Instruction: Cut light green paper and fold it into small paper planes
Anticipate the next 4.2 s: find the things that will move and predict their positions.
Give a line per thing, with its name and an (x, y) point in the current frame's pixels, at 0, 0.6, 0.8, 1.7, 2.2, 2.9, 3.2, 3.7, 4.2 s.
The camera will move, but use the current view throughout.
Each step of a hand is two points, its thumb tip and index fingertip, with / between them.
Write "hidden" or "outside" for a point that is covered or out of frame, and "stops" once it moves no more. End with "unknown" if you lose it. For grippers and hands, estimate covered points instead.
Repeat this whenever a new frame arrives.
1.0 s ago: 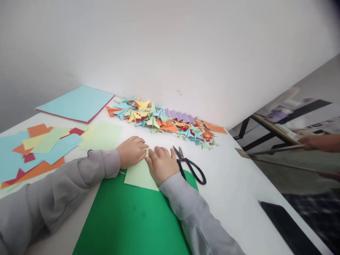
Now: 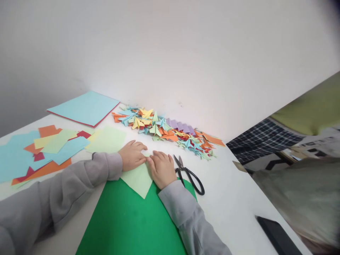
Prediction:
partly folded light green paper: (140, 177) (141, 178) (141, 178) (140, 175) (140, 172) (139, 172) (139, 166) (146, 172) (146, 174)
left hand: (147, 159)/(145, 162) (148, 161)/(148, 162) (148, 161)/(148, 161) (143, 163)/(148, 160) (133, 166)/(139, 160) (141, 158)/(141, 152) (145, 153)/(146, 147) (151, 155)/(149, 153) (152, 158)/(148, 155)
right hand: (149, 158)/(148, 157) (149, 159)/(148, 153) (148, 160)/(148, 153) (149, 159)/(147, 152) (149, 159)/(146, 152) (149, 160)/(148, 149) (152, 155)/(151, 155) (156, 155)/(156, 160) (155, 157)/(155, 160)

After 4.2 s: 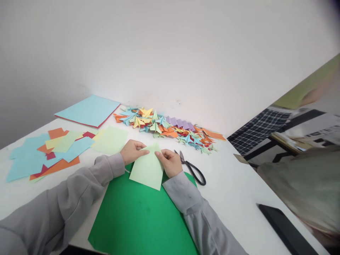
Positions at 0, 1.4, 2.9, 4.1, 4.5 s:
partly folded light green paper: (148, 169) (147, 182) (151, 179) (132, 194) (132, 192)
left hand: (153, 153)/(150, 151) (154, 156)/(153, 158) (146, 153)/(150, 157) (149, 169)/(147, 171) (149, 168)/(147, 170)
right hand: (156, 152)/(156, 156) (153, 158)/(157, 164) (162, 152)/(163, 156) (156, 171)/(156, 173) (157, 170)/(156, 172)

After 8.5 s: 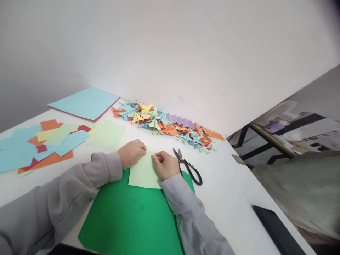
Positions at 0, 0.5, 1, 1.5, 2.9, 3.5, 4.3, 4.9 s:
right hand: (154, 156)/(154, 158) (156, 155)/(155, 160) (154, 157)/(155, 158) (155, 158)/(157, 161) (146, 164)/(144, 157) (148, 164)/(145, 158) stops

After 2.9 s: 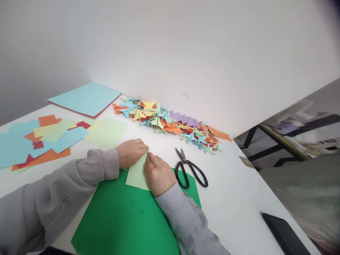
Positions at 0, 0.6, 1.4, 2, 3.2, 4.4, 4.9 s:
left hand: (143, 154)/(147, 154) (143, 155)/(149, 152) (142, 154)/(149, 152) (142, 153)/(149, 151) (141, 153)/(148, 150) (148, 161)/(147, 154) (148, 161)/(147, 154)
right hand: (146, 163)/(145, 156) (149, 164)/(146, 157) (151, 165)/(146, 158) (150, 166)/(146, 159) (149, 166)/(145, 159) (147, 167)/(146, 159) (143, 180)/(147, 165)

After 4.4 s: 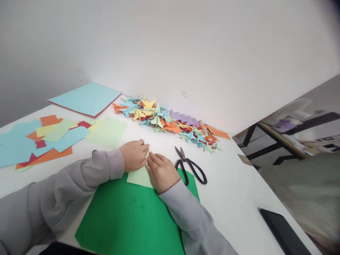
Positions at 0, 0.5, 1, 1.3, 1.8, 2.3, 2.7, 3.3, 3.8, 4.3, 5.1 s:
left hand: (148, 160)/(147, 153) (148, 159)/(148, 152) (151, 160)/(147, 153) (148, 160)/(147, 153) (148, 159)/(146, 155) (148, 159)/(149, 153) (148, 158)/(146, 155) (148, 160)/(147, 153) (147, 159)/(148, 150) (148, 159)/(152, 141) (143, 151)/(138, 148)
right hand: (148, 165)/(146, 158) (144, 178)/(147, 163) (148, 188)/(151, 175) (146, 157)/(147, 152) (142, 160)/(148, 158) (142, 170)/(148, 163) (146, 151)/(148, 148) (146, 153)/(148, 152) (147, 159)/(148, 155) (156, 154)/(152, 152) (146, 159)/(144, 150)

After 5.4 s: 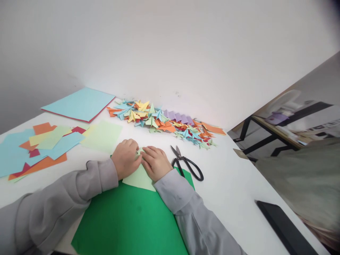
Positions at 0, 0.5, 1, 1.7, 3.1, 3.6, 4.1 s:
left hand: (140, 154)/(138, 151) (142, 159)/(143, 159) (142, 157)/(143, 157) (142, 159)/(142, 160) (142, 162)/(143, 159) stops
right hand: (142, 160)/(139, 153) (144, 158)/(140, 154) (146, 157)/(141, 151) (145, 156)/(144, 147) stops

